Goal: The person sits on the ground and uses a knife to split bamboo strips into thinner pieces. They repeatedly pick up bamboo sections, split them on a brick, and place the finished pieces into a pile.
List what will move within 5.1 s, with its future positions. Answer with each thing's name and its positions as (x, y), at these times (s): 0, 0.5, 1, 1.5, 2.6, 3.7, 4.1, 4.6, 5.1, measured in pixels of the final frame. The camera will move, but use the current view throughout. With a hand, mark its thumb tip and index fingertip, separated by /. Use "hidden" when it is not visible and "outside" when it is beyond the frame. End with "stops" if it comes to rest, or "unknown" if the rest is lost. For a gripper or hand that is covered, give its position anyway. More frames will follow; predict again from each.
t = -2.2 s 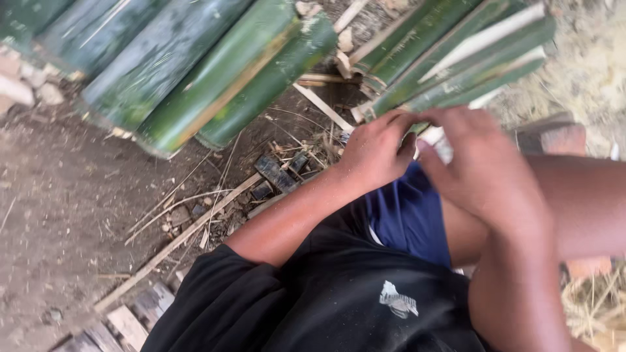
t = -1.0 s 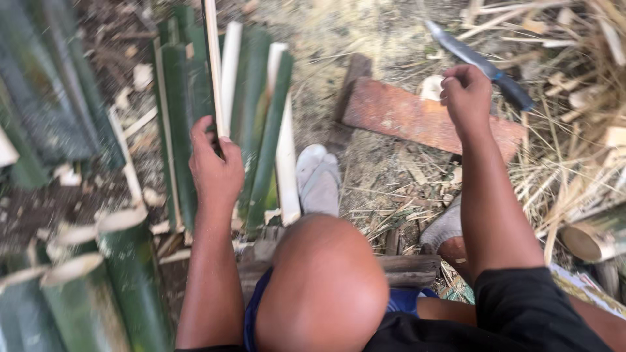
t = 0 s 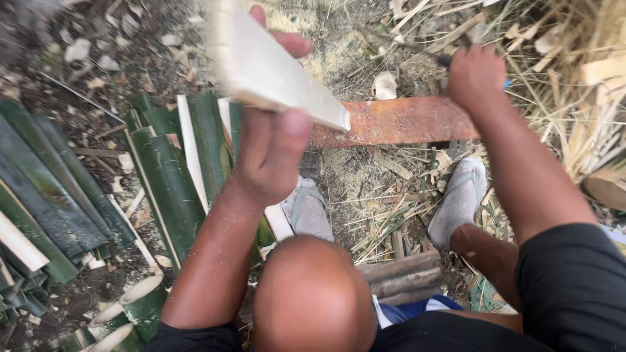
knife with black and blue handle: (430, 55) (438, 190) (378, 306) (377, 285) (387, 270) (376, 243) (388, 164) (379, 185) (401, 183)
green bamboo slat with pale inside: (284, 78) (373, 197) (371, 277) (365, 262) (370, 250) (371, 215) (373, 213) (379, 221) (381, 205)
left hand: (307, 122)/(272, 41) (398, 211)/(388, 169) (381, 281)/(377, 267) (378, 281)/(379, 263) (382, 267)/(380, 245) (388, 241)/(376, 197) (377, 228)/(377, 199) (385, 234)/(376, 201) (336, 183)/(321, 172)
right hand: (446, 92)/(471, 68) (436, 252)/(446, 226) outside/(426, 343) outside/(423, 327) outside/(428, 317) (400, 329)/(433, 309) (390, 262)/(413, 248) (396, 289)/(420, 268) (427, 268)/(442, 248)

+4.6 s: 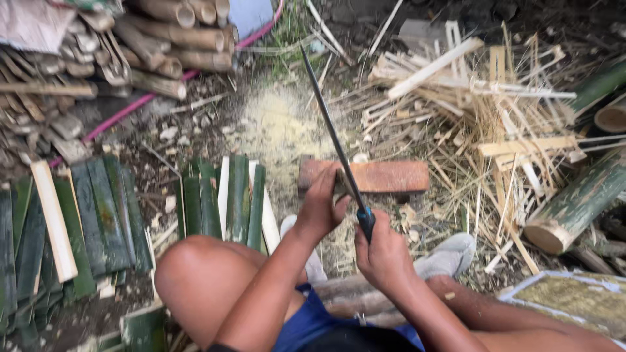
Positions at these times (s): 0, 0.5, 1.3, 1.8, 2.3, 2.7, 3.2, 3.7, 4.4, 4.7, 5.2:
knife with black and blue handle: (335, 143) (348, 148) (336, 168) (321, 175) (319, 158) (309, 150) (313, 147) (322, 167) (333, 198) (446, 172) (327, 182)
green bamboo slat with pale inside: (341, 180) (343, 175) (342, 176) (333, 173) (305, 140) (314, 137) (320, 133) (313, 126) (328, 112) (330, 112) (330, 134)
pale slotted bamboo offcut: hidden hidden (365, 173) (353, 150) (315, 147) (315, 162) (321, 169) (418, 150) (390, 138) stops
left hand: (348, 196)/(337, 160) (315, 161)/(306, 157) (320, 87)/(311, 88) (309, 131)/(303, 137) (277, 122)/(285, 119) (303, 123)/(302, 112) (303, 129)/(307, 128) (314, 114)/(321, 112) (334, 101)/(339, 98) (338, 96)/(343, 94) (310, 97)/(314, 97)
right hand: (359, 234)/(372, 213) (379, 219)/(385, 202) (362, 199)/(366, 185) (353, 212)/(360, 206) (324, 199)/(333, 190) (320, 205)/(324, 200) (322, 203)/(326, 201) (327, 205)/(325, 212) (329, 207)/(336, 208) (346, 194)/(347, 189) (333, 208)/(340, 212)

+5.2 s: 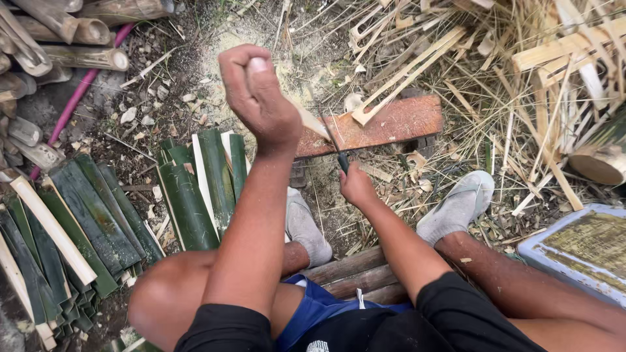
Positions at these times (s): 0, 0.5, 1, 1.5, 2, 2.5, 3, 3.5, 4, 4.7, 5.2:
knife with black and blue handle: (332, 135) (313, 143) (335, 147) (320, 120) (293, 124) (332, 143) (330, 131) (419, 125) (472, 153) (294, 141) (300, 127)
green bamboo slat with pale inside: (301, 115) (243, 127) (254, 133) (254, 125) (261, 129) (262, 131) (264, 126) (305, 194) (272, 103) (255, 144) (261, 144)
pale slotted bamboo offcut: (409, 75) (409, 75) (409, 75) (409, 75) (409, 75) (409, 75) (409, 75) (456, 77) (485, 90) stops
left hand: (257, 66)/(265, 63) (167, 117)/(184, 117) (181, 116)/(199, 117) (188, 104)/(205, 113) (225, 113)/(227, 111) (220, 112)/(216, 110) (230, 97)/(212, 106) (304, 141)/(315, 144) (298, 126)/(288, 90) (183, 143)/(207, 140) (210, 131)/(240, 143)
right hand: (343, 166)/(353, 166) (332, 191)/(342, 186) (342, 180)/(353, 184) (337, 180)/(346, 182) (329, 202)/(338, 200) (343, 182)/(356, 181) (338, 177)/(345, 182) (406, 165)/(414, 173) (445, 181)/(441, 191) (325, 199)/(331, 198) (341, 219)/(344, 217)

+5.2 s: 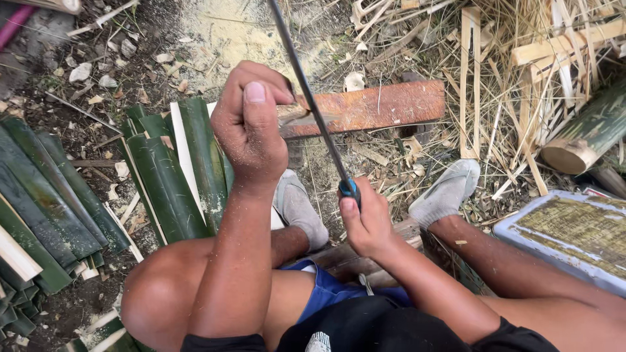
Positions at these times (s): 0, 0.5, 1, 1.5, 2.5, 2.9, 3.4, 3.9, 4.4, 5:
knife with black and blue handle: (311, 103) (348, 126) (316, 94) (314, 100) (404, 134) (316, 125) (212, 159) (220, 169) (229, 152) (363, 144)
green bamboo slat with pale inside: (288, 113) (286, 100) (277, 80) (290, 85) outside (170, 52) (103, 159) (107, 174) stops
green bamboo slat with pale inside: (164, 188) (164, 188) (164, 188) (164, 188) (164, 188) (164, 188) (164, 188) (164, 188) (171, 192) (272, 107)
left hand: (254, 89)/(278, 107) (247, 82)/(242, 56) (286, 94)/(261, 83) (259, 73)/(231, 74) (333, 59)/(304, 48) (195, 31)/(188, 23) (108, 268)/(83, 272) (165, 247)/(158, 242) (208, 216)/(184, 224) (267, 84)/(256, 69)
right hand: (350, 197)/(349, 196) (358, 161)/(362, 166) (336, 168)/(340, 169) (344, 177)/(348, 181) (401, 145)/(383, 157) (329, 148)/(330, 163) (279, 189)/(288, 181) (287, 200)/(296, 190) (290, 188)/(298, 177) (378, 183)/(380, 176)

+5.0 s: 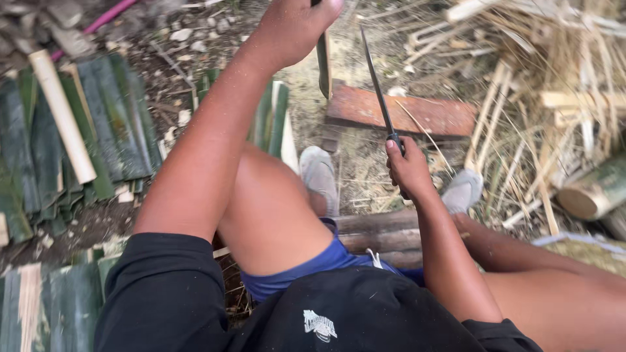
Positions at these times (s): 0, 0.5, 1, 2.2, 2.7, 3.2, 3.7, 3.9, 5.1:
knife with black and blue handle: (383, 110) (419, 103) (416, 106) (427, 54) (430, 69) (421, 77) (418, 71) (416, 74) (384, 89)
green bamboo slat with pale inside: (324, 54) (386, 107) (395, 125) (415, 115) (402, 118) (403, 126) (402, 121) (401, 124) (392, 101)
left hand: (338, 9)/(330, 5) (395, 128)/(396, 83) (399, 146)/(413, 99) (420, 134)/(431, 79) (402, 139)/(413, 98) (400, 141)/(413, 97) (400, 137)/(413, 96) (404, 137)/(417, 97) outside
right hand: (388, 144)/(390, 145) (411, 185)/(427, 162) (416, 192)/(424, 186) (420, 177)/(441, 154) (414, 174)/(429, 158) (408, 183)/(428, 168) (410, 182)/(433, 167) (409, 182)/(428, 168) (423, 152)/(424, 143)

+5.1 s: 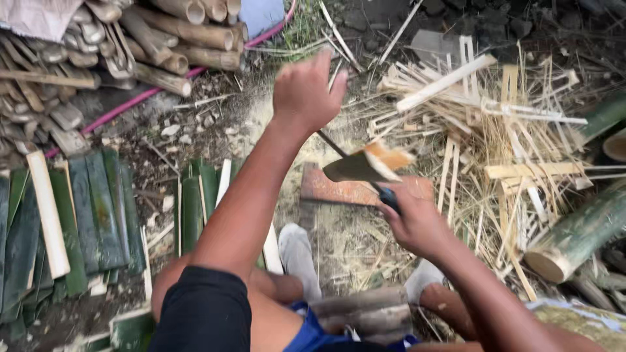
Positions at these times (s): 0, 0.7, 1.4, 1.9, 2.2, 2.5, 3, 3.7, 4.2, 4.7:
knife with black and blue handle: (347, 159) (341, 130) (301, 131) (353, 174) (348, 145) (375, 136) (351, 134) (329, 180) (389, 184) (291, 130)
green bamboo slat with pale inside: (357, 168) (415, 115) (311, 145) (318, 133) (327, 123) (332, 116) (338, 116) (344, 123) (292, 127) (294, 127)
pale forked bamboo offcut: (391, 156) (412, 74) (362, 143) (391, 181) (391, 181) (391, 181) (391, 181) (391, 181) (447, 227) (442, 213)
left hand: (341, 71)/(326, 51) (313, 76)/(307, 62) (334, 133)/(304, 101) (293, 121)/(305, 111) (310, 110)/(317, 105) (314, 109)/(318, 105) (332, 117)/(329, 109) (334, 121)/(333, 113) (244, 95)/(250, 92) (256, 107)/(267, 108)
right hand: (392, 212)/(392, 203) (370, 164)/(366, 156) (312, 183)/(317, 182) (361, 186)/(354, 194) (347, 191)/(349, 186) (361, 186)/(356, 176) (348, 187)/(344, 187) (333, 198)/(339, 205) (379, 205)/(382, 215) (317, 204)/(321, 205)

